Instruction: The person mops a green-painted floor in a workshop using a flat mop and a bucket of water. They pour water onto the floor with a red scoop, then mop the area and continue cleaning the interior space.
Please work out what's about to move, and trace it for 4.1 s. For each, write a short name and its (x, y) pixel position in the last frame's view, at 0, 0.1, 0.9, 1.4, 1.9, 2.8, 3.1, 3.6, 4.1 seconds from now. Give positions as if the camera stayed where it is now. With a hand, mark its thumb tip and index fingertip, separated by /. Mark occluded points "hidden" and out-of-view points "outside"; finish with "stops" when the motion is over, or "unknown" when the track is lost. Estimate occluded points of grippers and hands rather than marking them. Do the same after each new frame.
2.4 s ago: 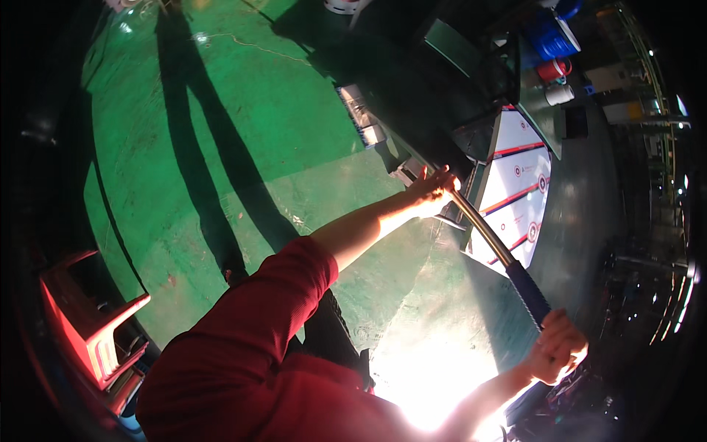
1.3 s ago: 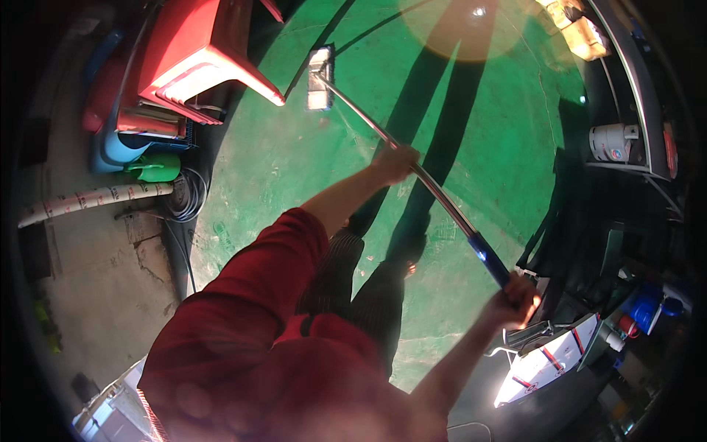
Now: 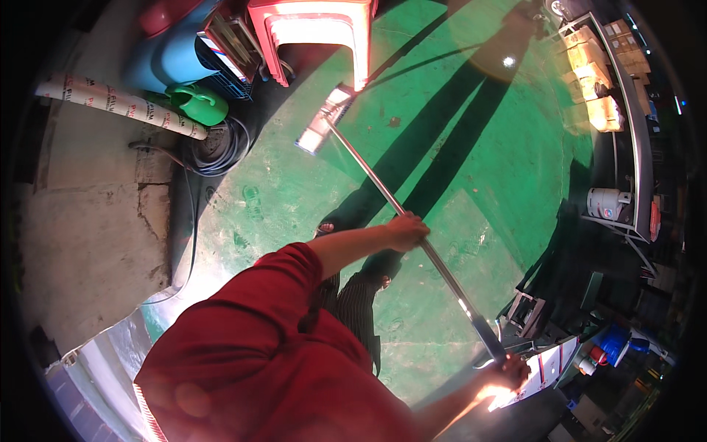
flat mop with metal pole and blue grip: (392, 201) (375, 186) (473, 332) (523, 373) (515, 336) (503, 393) (480, 407) (361, 356) (343, 359)
left hand: (417, 246)/(420, 239) (400, 226)/(402, 217) (456, 342)/(460, 342) (500, 378)/(501, 377) (496, 339)/(496, 334) (483, 399)/(484, 399) (460, 424)/(465, 421) (381, 354)/(379, 351) (359, 345)/(356, 343)
right hand: (523, 369)/(512, 372) (513, 351)/(501, 355) outside outside (502, 438)/(495, 441) outside outside outside outside

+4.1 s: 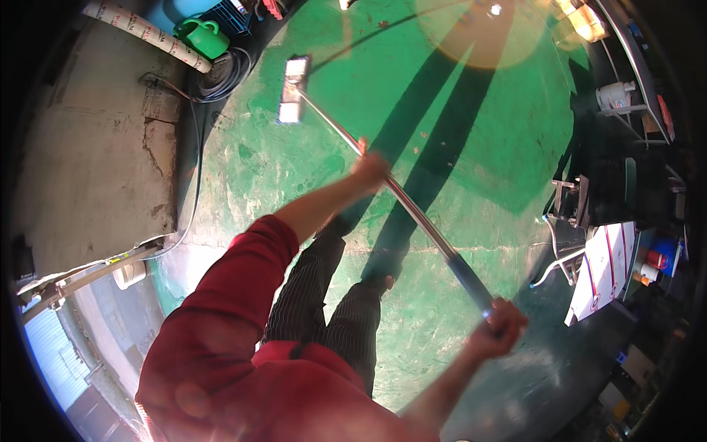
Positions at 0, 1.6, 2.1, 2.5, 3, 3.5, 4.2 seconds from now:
flat mop with metal pole and blue grip: (355, 145) (294, 116) (186, 166) (320, 246) (459, 368) (272, 240) (174, 287)
left hand: (382, 178)/(379, 179) (352, 145)/(353, 141) (241, 168)/(239, 166) (376, 273)/(375, 268) (476, 397)/(479, 393) (321, 272)/(321, 264) (222, 276)/(222, 275)
right hand: (514, 320)/(502, 325) (511, 282)/(486, 299) (280, 186)/(279, 205) (502, 440)/(496, 438) unknown

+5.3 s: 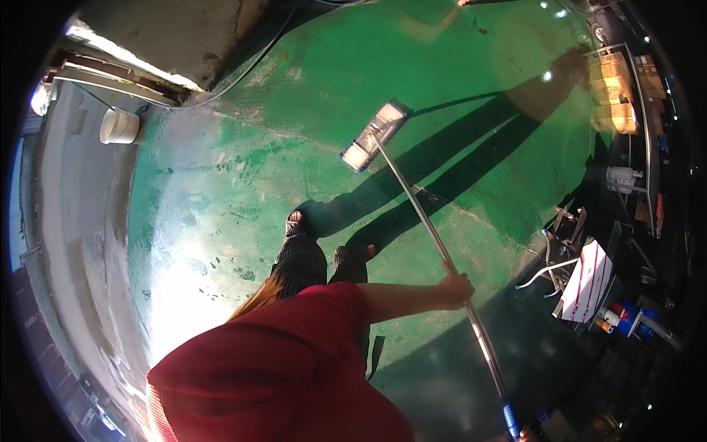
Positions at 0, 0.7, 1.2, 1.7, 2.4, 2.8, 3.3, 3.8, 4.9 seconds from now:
flat mop with metal pole and blue grip: (444, 255) (275, 120) (489, 316) (564, 326) (553, 377) (528, 393) (522, 426) (516, 439) (543, 428)
left hand: (458, 303)/(458, 294) (310, 149)/(310, 147) (475, 326)/(467, 324) (533, 331)/(532, 326) (515, 384)/(516, 384) (503, 359)/(505, 356) (511, 395)/(511, 392) (507, 415)/(506, 414) (536, 416)/(536, 414)
right hand: outside (432, 252)/(422, 263) outside (542, 429)/(539, 434) outside outside outside outside outside

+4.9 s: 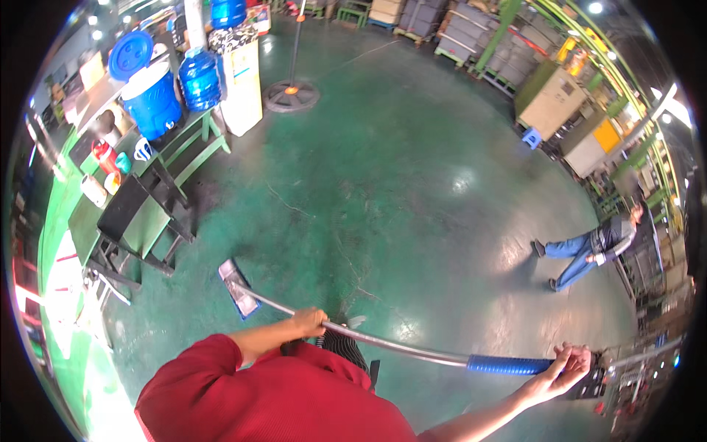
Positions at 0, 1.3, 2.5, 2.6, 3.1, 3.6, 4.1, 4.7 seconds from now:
flat mop with metal pole and blue grip: (342, 330) (304, 104) (360, 58) (363, 58) (364, 57) (365, 46) stops
left hand: (321, 329)/(321, 325) (300, 126)/(296, 125) (347, 83)/(342, 84) (349, 83)/(343, 84) (349, 83)/(344, 82) (349, 73)/(345, 73) (351, 73)/(347, 73) (353, 73)/(352, 75)
right hand: (570, 350)/(581, 344) (358, 72)/(358, 72) (392, 35)/(392, 33) (394, 35)/(393, 34) (395, 34)/(395, 32) (392, 22)/(393, 21) (396, 23)/(395, 27) (399, 27)/(399, 30)

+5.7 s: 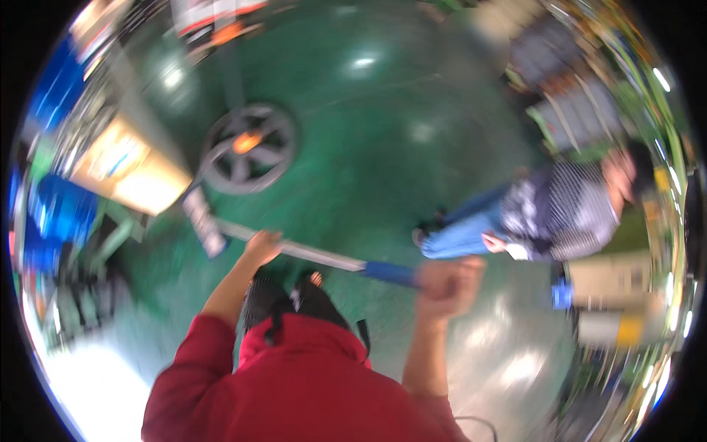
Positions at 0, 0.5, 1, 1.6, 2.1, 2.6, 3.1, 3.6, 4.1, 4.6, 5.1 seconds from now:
flat mop with metal pole and blue grip: (293, 250) (196, 336) (199, 370) (310, 366) outside hidden hidden hidden hidden hidden hidden
left hand: (281, 248)/(279, 234) (218, 322)/(216, 315) (213, 346)/(212, 341) (364, 350)/(358, 346) outside unknown
right hand: (467, 271)/(460, 265) (332, 372)/(331, 347) (317, 420)/(317, 420) (548, 437)/(544, 441) unknown

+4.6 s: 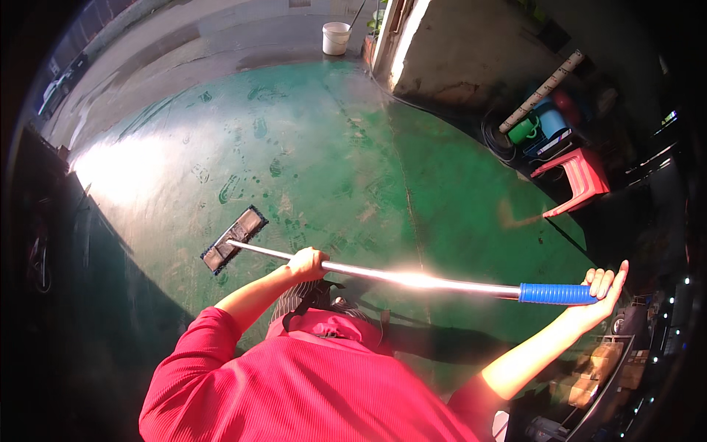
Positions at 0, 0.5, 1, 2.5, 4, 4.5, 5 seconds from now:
flat mop with metal pole and blue grip: (337, 267) (376, 43) outside hidden hidden hidden hidden
left hand: (326, 268)/(323, 268) (382, 81)/(373, 82) (399, 33)/(397, 32) (351, 142)/(352, 143) outside outside outside
right hand: (623, 273)/(624, 256) (547, 6)/(543, 2) outside (270, 193)/(274, 202) outside outside outside

